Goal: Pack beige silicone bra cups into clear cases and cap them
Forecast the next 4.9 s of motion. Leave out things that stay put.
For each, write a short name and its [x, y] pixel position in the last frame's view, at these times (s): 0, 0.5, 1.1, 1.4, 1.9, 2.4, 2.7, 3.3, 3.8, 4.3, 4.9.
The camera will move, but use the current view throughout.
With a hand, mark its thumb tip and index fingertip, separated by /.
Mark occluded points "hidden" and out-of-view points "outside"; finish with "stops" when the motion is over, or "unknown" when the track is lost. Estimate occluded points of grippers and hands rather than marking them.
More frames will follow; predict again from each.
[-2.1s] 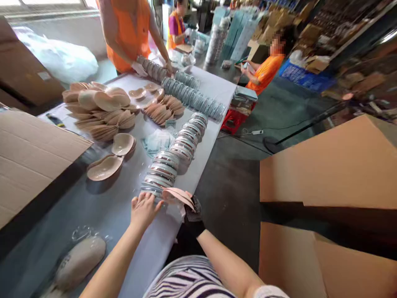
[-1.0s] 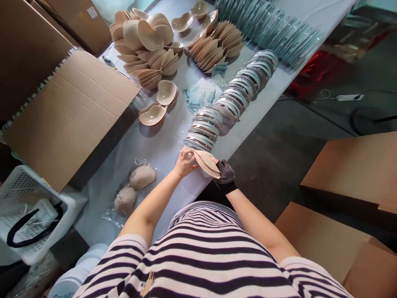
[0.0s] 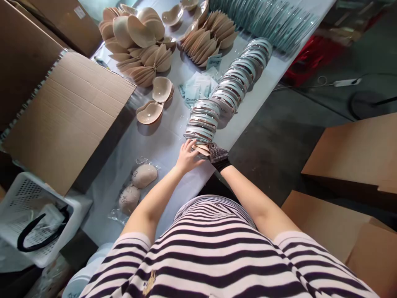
short stack of filled clear cases: [202, 123] [202, 123] [202, 123] [202, 123] [202, 123] [201, 125] [200, 130] [215, 130] [218, 131] [216, 140] [215, 137]
left hand: [202, 160]/[199, 155] [202, 162]/[200, 157] [201, 156]/[201, 154] [201, 155]/[201, 153] [202, 158]/[200, 151] [198, 154]/[192, 138] [201, 156]/[193, 138] [211, 153]/[203, 140] [207, 115]/[207, 116] [199, 122]/[200, 125] [198, 122]/[199, 125]
right hand: [205, 150]/[206, 146] [209, 151]/[207, 151] [208, 157]/[205, 154] [209, 156]/[205, 154] [205, 153]/[202, 152] [204, 146]/[203, 143] [195, 113]/[198, 101] [203, 121]/[201, 116] [221, 109]/[213, 106] [215, 129]/[214, 130] [213, 129]/[215, 128]

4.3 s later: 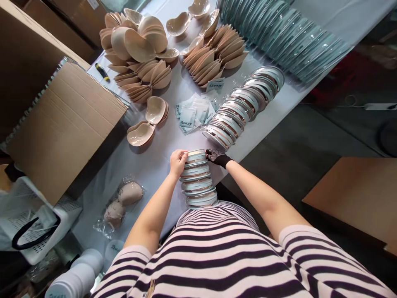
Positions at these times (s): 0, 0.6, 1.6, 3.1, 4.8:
short stack of filled clear cases: [198, 178] [196, 177] [193, 179] [194, 177] [188, 161]
left hand: [186, 152]/[188, 153] [185, 153]/[187, 154] [189, 151]/[192, 147] [195, 159]/[191, 146] [203, 191]/[197, 172]
right hand: [205, 156]/[205, 157] [202, 158]/[205, 157] [179, 154]/[181, 154] [213, 177]/[210, 175] [207, 186]/[208, 189]

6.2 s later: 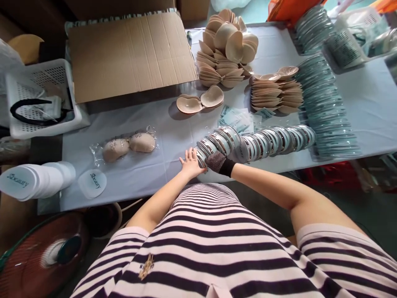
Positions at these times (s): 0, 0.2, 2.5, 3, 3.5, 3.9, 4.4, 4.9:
short stack of filled clear cases: [217, 146] [220, 145] [202, 134] stops
long stack of filled clear cases: [277, 141] [277, 141] [278, 141] [270, 155] [257, 161] [264, 160] stops
left hand: [206, 170]/[196, 149] [206, 170]/[195, 148] [240, 146]/[231, 138] [266, 176]/[253, 172] unknown
right hand: [206, 161]/[206, 162] [198, 152]/[198, 152] unknown

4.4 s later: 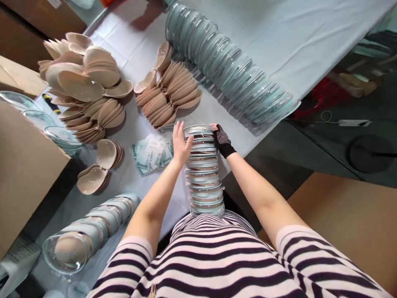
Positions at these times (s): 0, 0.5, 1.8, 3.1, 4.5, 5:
left hand: [194, 135]/[186, 123] [200, 126]/[202, 127] [201, 125]/[202, 128] [199, 131]/[200, 120] [206, 139]/[202, 121] [204, 139]/[202, 121]
right hand: [214, 125]/[211, 125] [213, 138]/[213, 135] [201, 130]/[203, 132] [217, 142]/[216, 147] unknown

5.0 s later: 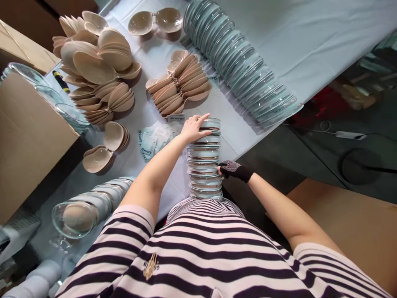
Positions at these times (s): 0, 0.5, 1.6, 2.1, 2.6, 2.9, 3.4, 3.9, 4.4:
long stack of filled clear cases: [205, 159] [205, 157] [202, 149] stops
left hand: [210, 131]/[209, 114] [210, 128]/[206, 110] [204, 182]/[200, 164] [204, 181]/[201, 165] [202, 181]/[200, 165] [205, 183]/[210, 172] [205, 182]/[208, 167] [201, 177]/[185, 162] [201, 178]/[186, 162]
right hand: [218, 168]/[221, 174] [176, 169]/[180, 169] [217, 172]/[216, 173] [215, 172]/[214, 172] [215, 170]/[218, 173] [216, 173]/[211, 171] [212, 175]/[212, 182] [210, 167]/[209, 164] [207, 172]/[207, 171]

